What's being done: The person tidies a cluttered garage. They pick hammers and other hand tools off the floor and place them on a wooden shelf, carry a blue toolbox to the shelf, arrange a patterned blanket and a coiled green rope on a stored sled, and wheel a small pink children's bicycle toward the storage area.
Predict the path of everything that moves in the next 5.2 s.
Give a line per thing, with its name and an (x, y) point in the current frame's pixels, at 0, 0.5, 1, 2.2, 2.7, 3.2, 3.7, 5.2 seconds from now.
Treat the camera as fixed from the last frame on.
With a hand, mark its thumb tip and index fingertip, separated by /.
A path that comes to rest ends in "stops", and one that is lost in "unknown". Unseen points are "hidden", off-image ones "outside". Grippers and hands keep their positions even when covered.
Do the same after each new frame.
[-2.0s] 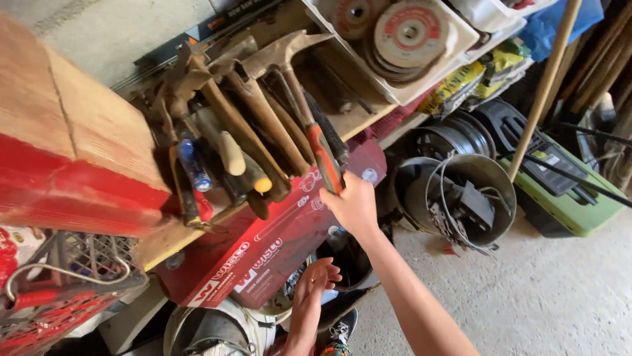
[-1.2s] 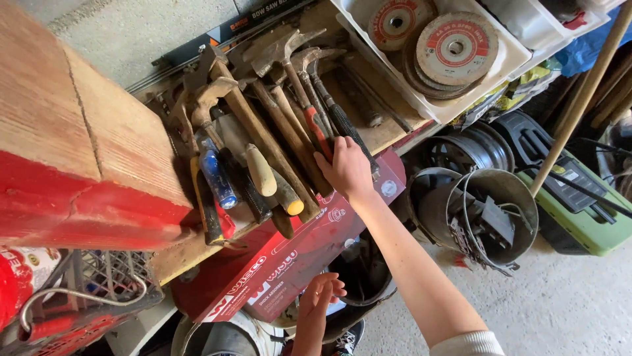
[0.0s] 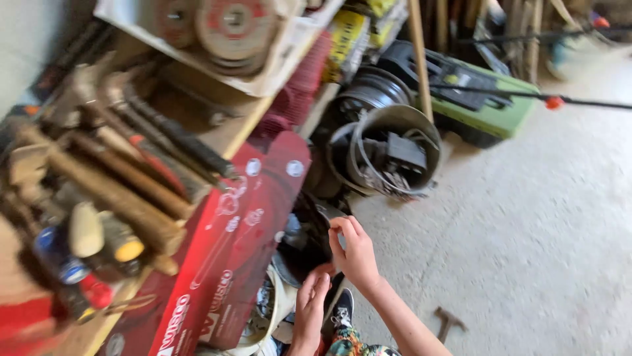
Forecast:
hammer with yellow and black handle: (445, 330) (445, 330) (445, 330) (427, 344) (436, 345) (455, 341) (446, 310) (116, 150)
left hand: (326, 274)/(336, 265) (424, 316)/(427, 307) outside outside outside outside (419, 350)/(426, 351) (191, 327)/(212, 309)
right hand: (334, 231)/(332, 227) (434, 302)/(434, 294) outside outside outside outside outside (184, 203)/(182, 200)

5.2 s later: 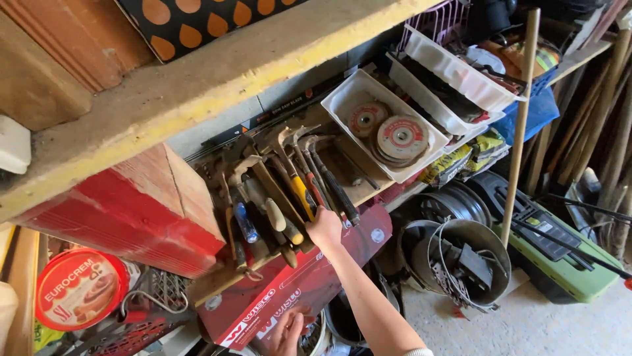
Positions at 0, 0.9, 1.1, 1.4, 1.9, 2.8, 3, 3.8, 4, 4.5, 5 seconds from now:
left hand: (299, 311)/(309, 308) (329, 303)/(340, 302) (345, 305)/(355, 305) (384, 319)/(394, 321) outside outside outside outside outside outside outside
right hand: (314, 227)/(316, 224) (336, 237)/(340, 232) (375, 271)/(376, 270) (431, 330)/(431, 325) outside outside outside outside outside outside outside

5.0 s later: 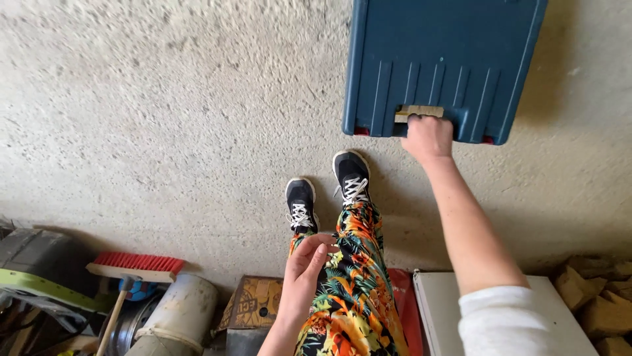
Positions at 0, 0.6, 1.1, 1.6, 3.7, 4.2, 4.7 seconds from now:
blue plastic toolbox: (439, 61) (421, 136) outside outside outside outside outside
left hand: (325, 244)/(335, 240) (285, 298)/(299, 277) outside outside outside unknown
right hand: (411, 133)/(417, 137) (395, 188)/(418, 186) outside outside unknown

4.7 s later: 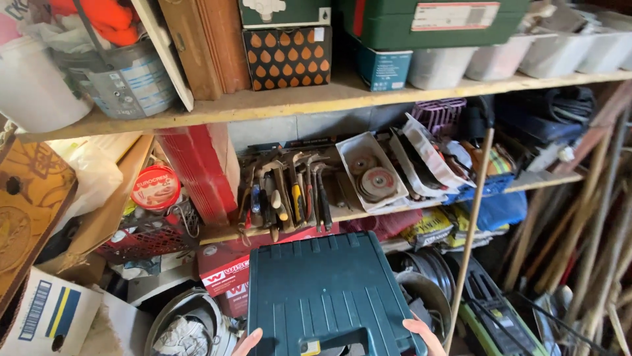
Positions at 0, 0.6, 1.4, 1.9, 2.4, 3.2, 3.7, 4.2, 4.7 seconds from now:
blue plastic toolbox: (328, 297) (294, 201) (278, 169) (275, 165) (273, 170) (273, 170) hidden hidden hidden
right hand: (410, 330)/(401, 312) (355, 217)/(343, 217) (326, 176)/(319, 180) (316, 163)/(312, 171) (350, 209)/(347, 210) (409, 346)/(406, 341) outside unknown

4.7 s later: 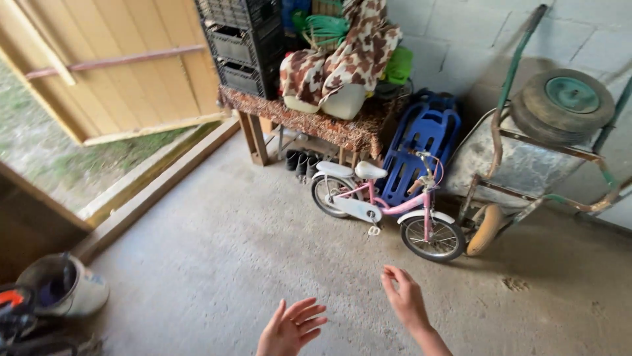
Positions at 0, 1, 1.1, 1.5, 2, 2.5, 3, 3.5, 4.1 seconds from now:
brown and cream floral blanket: (348, 59) (348, 59) (348, 59) (348, 59) (348, 59) (348, 59) (353, 54) (355, 46) (366, 47)
left hand: (284, 301)/(316, 300) (323, 184)/(331, 187) (328, 174)/(336, 177) (326, 145)/(332, 146) (320, 104)/(323, 106) (329, 100)/(328, 104) (335, 87)/(334, 98) (337, 86)/(337, 87) (346, 91)/(342, 92)
right hand: (381, 277)/(382, 268) (418, 185)/(415, 185) (417, 169)/(414, 169) (391, 127)/(388, 127) (373, 101)/(376, 103) (377, 86)/(381, 89) (377, 72)/(381, 76) (378, 59)/(373, 65) (409, 41)/(404, 51)

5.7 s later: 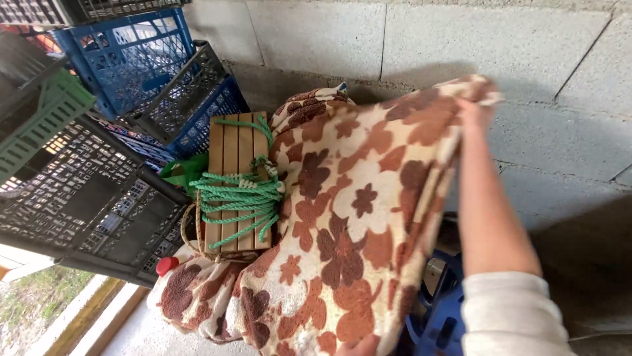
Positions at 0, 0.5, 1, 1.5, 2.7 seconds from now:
brown and cream floral blanket: (341, 222) (337, 230) (330, 225) (328, 224) (330, 194)
right hand: (451, 98)/(467, 98) (456, 194)/(467, 193) (434, 172)/(441, 163) (328, 122)/(333, 99) (265, 165)/(293, 164)

